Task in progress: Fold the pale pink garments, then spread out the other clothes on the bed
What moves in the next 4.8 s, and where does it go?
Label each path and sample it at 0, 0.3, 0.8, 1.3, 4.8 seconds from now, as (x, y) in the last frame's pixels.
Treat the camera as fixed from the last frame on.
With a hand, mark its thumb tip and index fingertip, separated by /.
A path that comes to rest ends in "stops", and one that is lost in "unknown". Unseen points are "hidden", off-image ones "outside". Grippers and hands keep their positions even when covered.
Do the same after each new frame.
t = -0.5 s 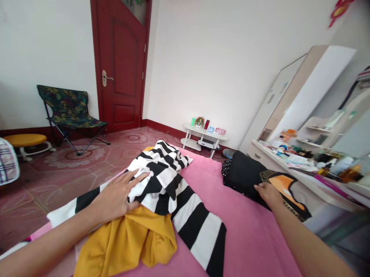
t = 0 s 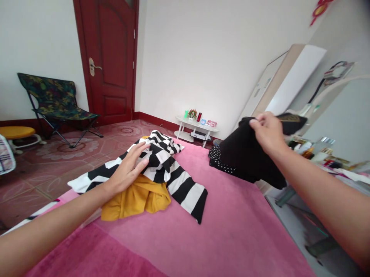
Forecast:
black top with orange print: (251, 152) (188, 203) (191, 200) (197, 199) (212, 184)
left hand: (148, 160)/(151, 146) (161, 163)/(166, 148) (161, 219)/(169, 195) (160, 223)/(172, 200) (147, 206)/(167, 183)
right hand: (252, 122)/(254, 122) (218, 253)/(215, 258) (232, 201)/(231, 199) (242, 158)/(241, 152) (241, 155)/(239, 149)

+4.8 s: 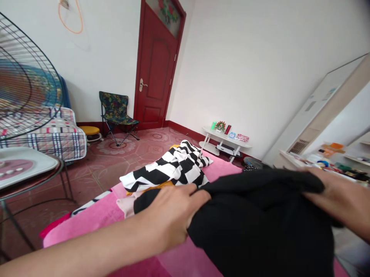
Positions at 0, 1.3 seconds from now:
black top with orange print: (260, 219) (188, 166)
left hand: (187, 223)/(207, 203) (179, 180)/(184, 158)
right hand: (301, 189)/(296, 179) (234, 157)/(230, 155)

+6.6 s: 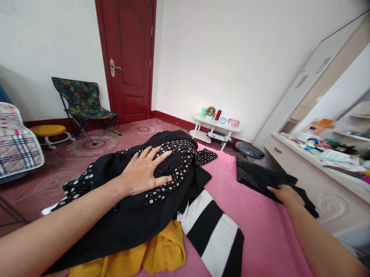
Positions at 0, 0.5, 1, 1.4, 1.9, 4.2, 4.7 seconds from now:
black polka-dot garment: (153, 165) (145, 168) (141, 179) stops
plain black garment: hidden (310, 195) hidden (232, 250) outside outside outside
left hand: (170, 178)/(171, 152) (170, 180)/(170, 154) (199, 198)/(210, 146) outside unknown

